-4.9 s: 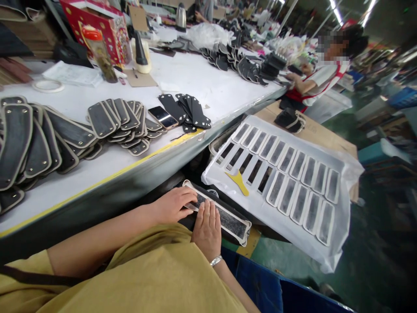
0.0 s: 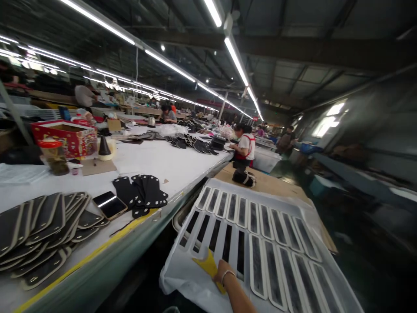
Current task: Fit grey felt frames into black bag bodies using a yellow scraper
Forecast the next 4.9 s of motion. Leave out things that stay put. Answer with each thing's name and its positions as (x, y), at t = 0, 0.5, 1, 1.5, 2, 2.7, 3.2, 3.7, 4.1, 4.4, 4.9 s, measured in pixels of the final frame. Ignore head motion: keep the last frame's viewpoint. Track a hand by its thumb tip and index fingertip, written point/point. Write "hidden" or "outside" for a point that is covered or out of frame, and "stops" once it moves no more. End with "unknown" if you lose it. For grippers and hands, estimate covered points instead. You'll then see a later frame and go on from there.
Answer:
yellow scraper: (210, 267) (210, 271) (200, 269) outside outside outside outside outside outside outside outside
right hand: (214, 278)/(216, 268) (213, 274)/(216, 269) (202, 280)/(205, 279) outside outside outside outside outside outside outside outside

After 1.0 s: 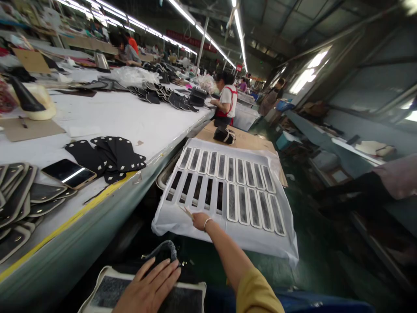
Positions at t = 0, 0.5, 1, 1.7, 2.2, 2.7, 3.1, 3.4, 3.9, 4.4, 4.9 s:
yellow scraper: (188, 212) (219, 284) (210, 308) (213, 310) (208, 311) (205, 308) (205, 305) (208, 306) (208, 308) (209, 308) outside
black bag body with grey felt frame: (143, 296) (141, 302) (138, 308) (137, 309) outside (137, 306) (135, 310) outside outside stops
left hand: (171, 306)/(183, 270) outside/(190, 277) outside/(193, 283) outside/(203, 306) (206, 275)/(206, 287) (202, 250)/(203, 264) (204, 257)/(203, 289) (205, 278)/(201, 295) (204, 284)/(200, 300) (201, 289)/(199, 297) (201, 290)/(199, 299)
right hand: (191, 218)/(193, 217) (220, 299)/(218, 279) (215, 291)/(220, 312) (219, 289)/(221, 308) (213, 281)/(216, 300) (210, 281)/(214, 296) (207, 278)/(211, 290) (204, 283)/(208, 287) (204, 284)/(209, 289) (203, 283)/(208, 287) (203, 289)/(207, 298)

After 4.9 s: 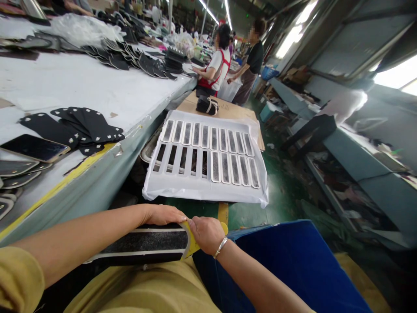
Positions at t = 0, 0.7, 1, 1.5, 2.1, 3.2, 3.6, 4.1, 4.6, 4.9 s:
yellow scraper: (192, 238) (205, 231) (208, 194) (203, 189) (172, 233) (208, 209) (219, 267) (200, 245) stops
black bag body with grey felt frame: (139, 244) (145, 239) (148, 237) (148, 237) (145, 241) (146, 240) (140, 239) stops
left hand: (188, 219)/(188, 227) (187, 220)/(189, 224) (179, 223)/(188, 219) (178, 222)/(190, 221) (178, 226)/(179, 229) (188, 229)/(189, 221) (185, 253)/(186, 215) (185, 247)/(190, 208) (184, 248)/(193, 209) (183, 248)/(193, 211)
right hand: (190, 219)/(195, 226) (206, 213)/(207, 227) (202, 181)/(197, 195) (197, 177)/(196, 193) (175, 205)/(173, 224) (215, 190)/(201, 200) (217, 258)/(212, 254) (200, 253)/(205, 245) (197, 250)/(200, 245) (196, 251)/(200, 245)

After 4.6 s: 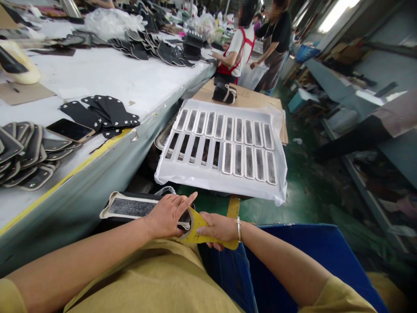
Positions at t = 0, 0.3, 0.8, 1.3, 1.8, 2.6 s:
left hand: (185, 229)/(196, 194) (184, 229)/(196, 195) (176, 244)/(194, 202) (180, 243)/(193, 197) (180, 243)/(193, 196) (178, 235)/(191, 191)
right hand: (196, 232)/(200, 228) (195, 233)/(200, 229) (194, 232)/(198, 229) (193, 229)/(197, 227) (193, 227)/(197, 226) (192, 223)/(195, 225)

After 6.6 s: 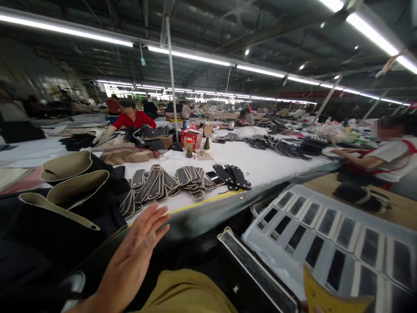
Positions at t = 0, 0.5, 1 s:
left hand: (150, 228)/(155, 206) (152, 223)/(162, 203) (137, 211)/(143, 199)

